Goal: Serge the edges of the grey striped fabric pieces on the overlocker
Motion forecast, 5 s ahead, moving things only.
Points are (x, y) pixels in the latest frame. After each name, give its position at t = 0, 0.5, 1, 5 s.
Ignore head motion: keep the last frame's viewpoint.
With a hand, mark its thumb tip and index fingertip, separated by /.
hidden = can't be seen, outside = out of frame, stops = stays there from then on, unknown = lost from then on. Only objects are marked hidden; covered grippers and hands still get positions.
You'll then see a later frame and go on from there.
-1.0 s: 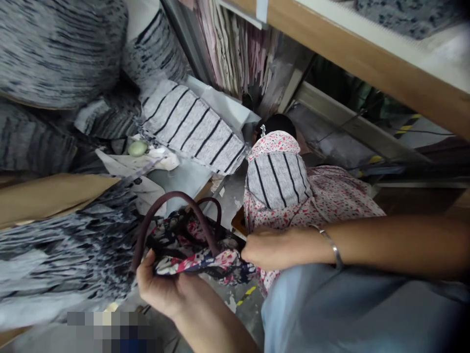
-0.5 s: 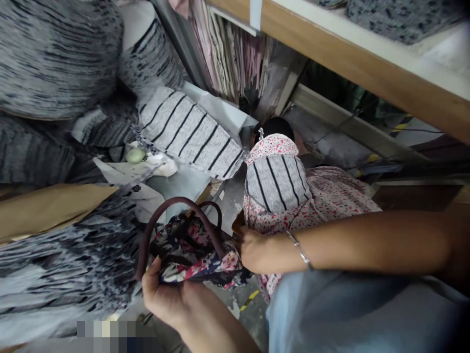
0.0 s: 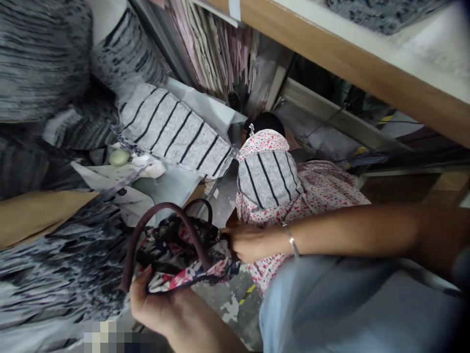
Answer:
floral handbag with maroon handles: (182, 253) (188, 238) (192, 239) hidden
crumpled white tissue: hidden hidden (237, 226) (280, 146)
right hand: (236, 254)/(236, 253) (244, 228)/(242, 235) (245, 217)/(235, 214) (272, 153)/(267, 144)

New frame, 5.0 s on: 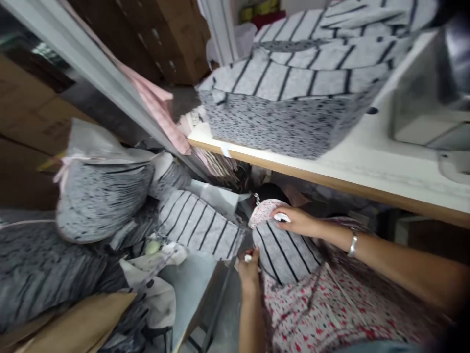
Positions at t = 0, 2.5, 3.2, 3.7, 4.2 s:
grey striped fabric piece: (285, 251) (184, 214) (197, 223) (204, 219) (204, 219)
crumpled white tissue: (282, 217) (225, 221) (240, 225) (300, 242) (281, 294)
small white tissue wad: hidden (143, 211) (151, 225) hidden hidden
right hand: (277, 224)/(271, 216) (216, 225)/(219, 229) (233, 233)/(235, 230) (290, 246)/(287, 246) (291, 307)/(279, 288)

